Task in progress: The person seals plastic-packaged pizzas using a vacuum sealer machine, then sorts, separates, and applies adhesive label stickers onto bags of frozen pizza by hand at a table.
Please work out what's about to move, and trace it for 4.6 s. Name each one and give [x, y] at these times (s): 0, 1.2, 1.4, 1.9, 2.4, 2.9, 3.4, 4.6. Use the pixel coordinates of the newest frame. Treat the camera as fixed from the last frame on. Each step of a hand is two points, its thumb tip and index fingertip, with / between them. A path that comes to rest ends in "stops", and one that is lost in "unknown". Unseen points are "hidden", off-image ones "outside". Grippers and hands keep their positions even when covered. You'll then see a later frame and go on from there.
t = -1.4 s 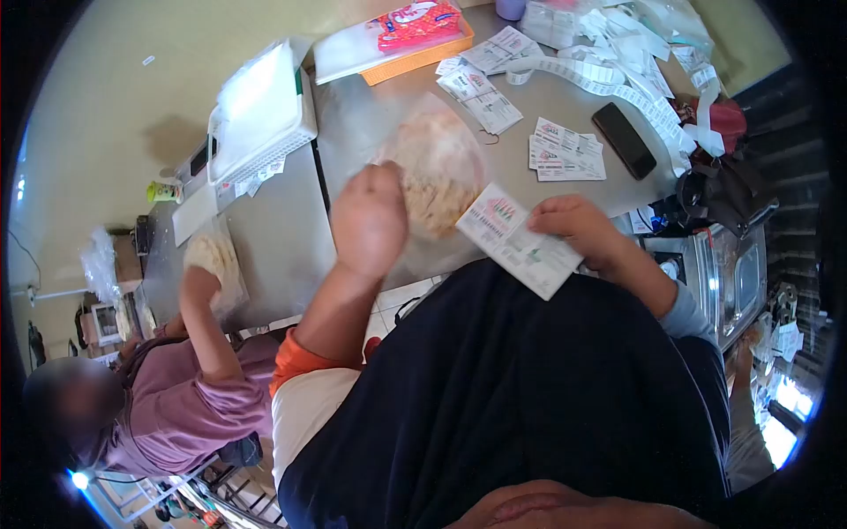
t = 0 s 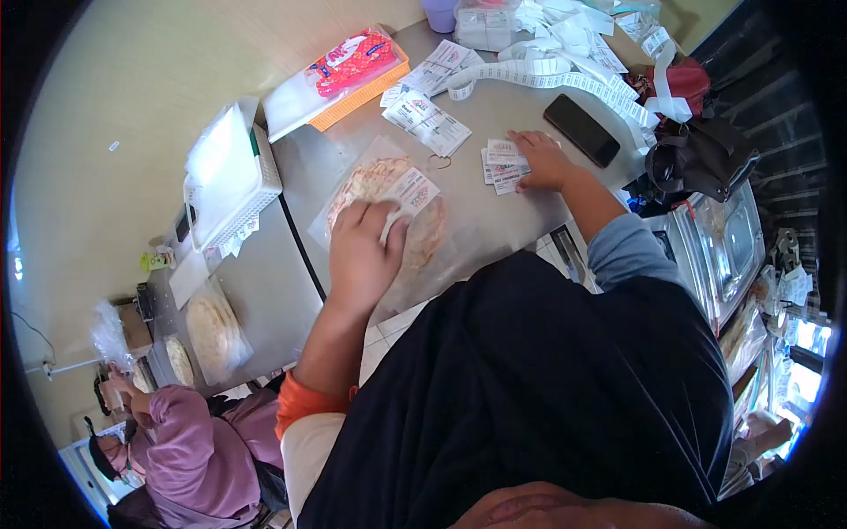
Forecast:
small stack of printed labels: [507, 164] [540, 218] [535, 174] [503, 184] [472, 197] [464, 232] [446, 252] [505, 128]
left hand: [402, 222]/[394, 210] [429, 189]/[422, 165] [413, 202]/[403, 182] [452, 212]/[448, 184] [475, 224]/[447, 183] [452, 235]/[459, 202] [405, 181]/[462, 203] [368, 290]/[367, 295]
right hand: [522, 189]/[510, 133] [551, 221]/[539, 198] [559, 203]/[544, 193] [483, 230]/[482, 176] [472, 246]/[495, 186] [490, 247]/[471, 208] [483, 261]/[457, 223] [465, 216]/[473, 213]

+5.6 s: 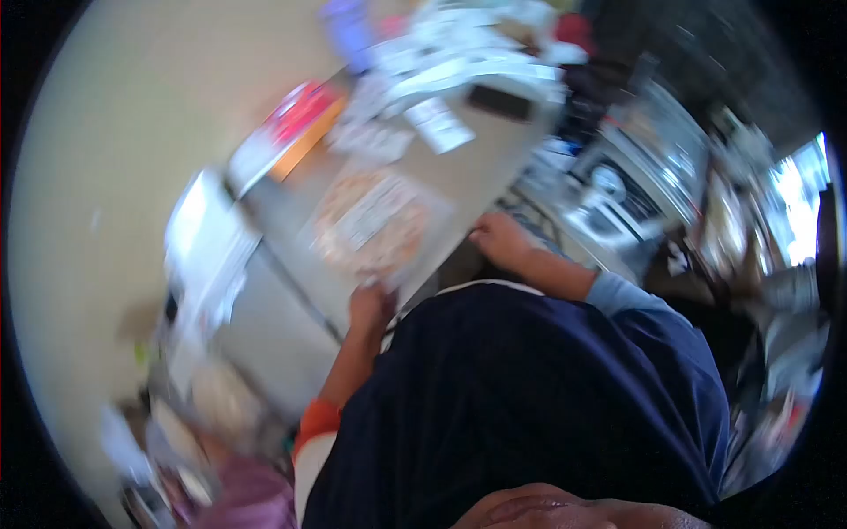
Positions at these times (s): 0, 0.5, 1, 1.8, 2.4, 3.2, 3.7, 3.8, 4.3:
pizza in clear plastic bag: [372, 222] [446, 258] [734, 167] [684, 134] [681, 126] stops
single printed pizza label: [375, 213] [571, 175] [745, 162] [694, 138] [692, 127] stops
left hand: [384, 293]/[378, 295] [374, 219]/[377, 207] [733, 150]/[728, 148] [650, 120]/[647, 123] [650, 113]/[648, 119] [684, 145]/[684, 145] unknown
right hand: [474, 235]/[477, 230] [550, 249]/[547, 248] [724, 200]/[693, 180] [712, 143]/[706, 144] [725, 141]/[728, 156] [758, 155]/[762, 156] [715, 184]/[719, 179] [719, 200]/[725, 193] [725, 238]/[730, 231]

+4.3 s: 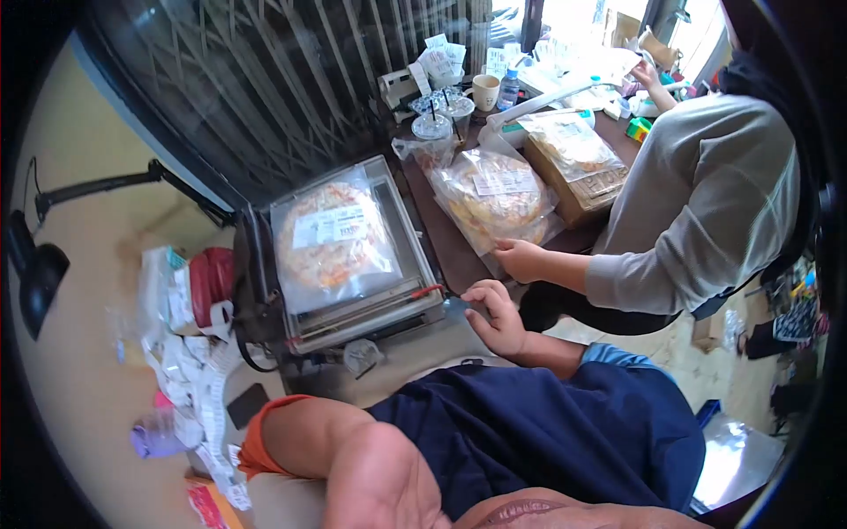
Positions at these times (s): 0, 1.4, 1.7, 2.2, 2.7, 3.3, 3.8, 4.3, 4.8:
left hand: outside [288, 426]/[275, 433] stops
right hand: [471, 313]/[467, 299] [468, 274]/[465, 267] [471, 216]/[475, 205] [453, 107]/[459, 86] [442, 243]/[447, 229] [434, 256]/[438, 244] [434, 257]/[437, 245] [434, 256]/[436, 247] [472, 193]/[457, 204]

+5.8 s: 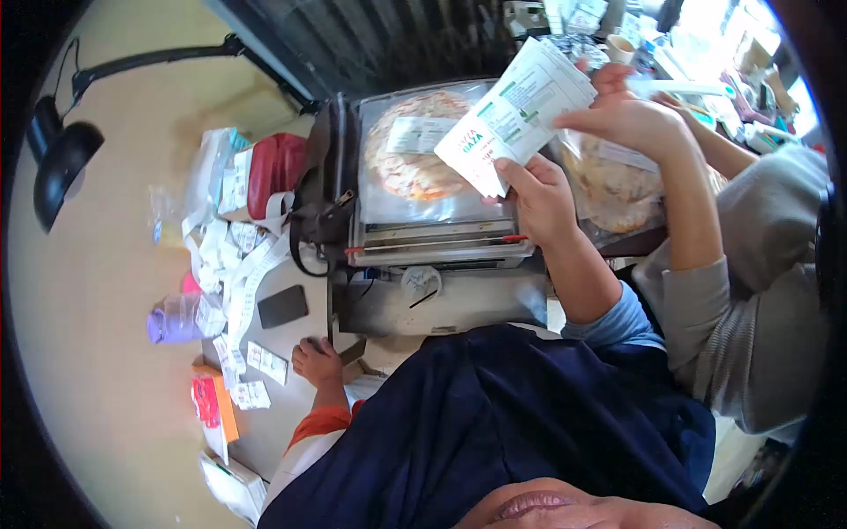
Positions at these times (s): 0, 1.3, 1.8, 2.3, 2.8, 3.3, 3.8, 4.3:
stack of sausage cheese pizza labels: [513, 119] [292, 458] [290, 478] [287, 478] [270, 470] [267, 479] [282, 472] [291, 464]
left hand: [323, 341]/[304, 340] [308, 471]/[306, 463] [306, 490]/[305, 482] [305, 484]/[302, 477] [287, 470]/[285, 462] [281, 479]/[278, 474] [285, 479]/[280, 475] [304, 477]/[299, 474]
right hand: [501, 160]/[486, 154] [290, 456]/[292, 454] [279, 475]/[283, 471] [278, 468]/[284, 469] [264, 459]/[268, 460] [259, 448]/[259, 445] [284, 467]/[284, 463] [303, 461]/[284, 450]

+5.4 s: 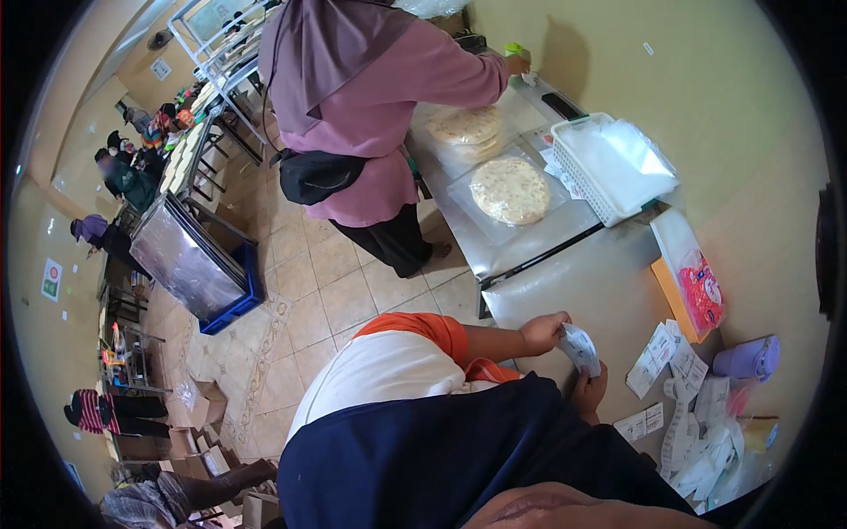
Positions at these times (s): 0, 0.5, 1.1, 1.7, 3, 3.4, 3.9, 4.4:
stack of sausage cheese pizza labels: [580, 349] [576, 335] [572, 332] [570, 324] stops
long white sticker strip: [679, 430] [679, 430] [679, 430] [686, 443] [655, 432] [632, 441] [569, 416] [593, 434]
left hand: [561, 335]/[568, 322] [564, 315]/[582, 291] [569, 354]/[588, 329] [569, 353]/[587, 328] [568, 356]/[589, 330] [568, 382]/[589, 369] [567, 375]/[573, 371] [562, 354]/[577, 343]
right hand: [586, 368]/[591, 361] [582, 371]/[608, 356] [589, 374]/[599, 363] [673, 397]/[682, 394] [593, 392]/[595, 378] [571, 376]/[585, 370] [562, 433]/[576, 423] [579, 509]/[581, 510]

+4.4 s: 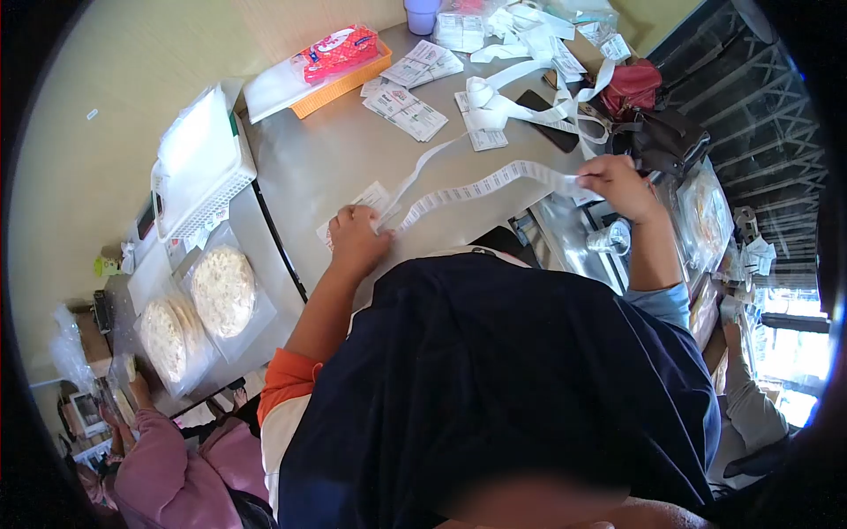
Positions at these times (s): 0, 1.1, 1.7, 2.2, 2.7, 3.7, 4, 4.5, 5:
long white sticker strip: [483, 186] [450, 220] [442, 220] [438, 206] [420, 215] [413, 222] [410, 219] stops
left hand: [385, 235]/[373, 216] [439, 239]/[441, 235] [425, 228]/[426, 217] [424, 236]/[420, 226] [412, 235]/[401, 219] [403, 227]/[393, 216] [399, 221]/[386, 211] stops
right hand: [581, 186]/[581, 182] [467, 169]/[446, 204] [454, 195]/[441, 243] [446, 170]/[438, 182] [417, 196]/[417, 208] [410, 197]/[408, 202] stops

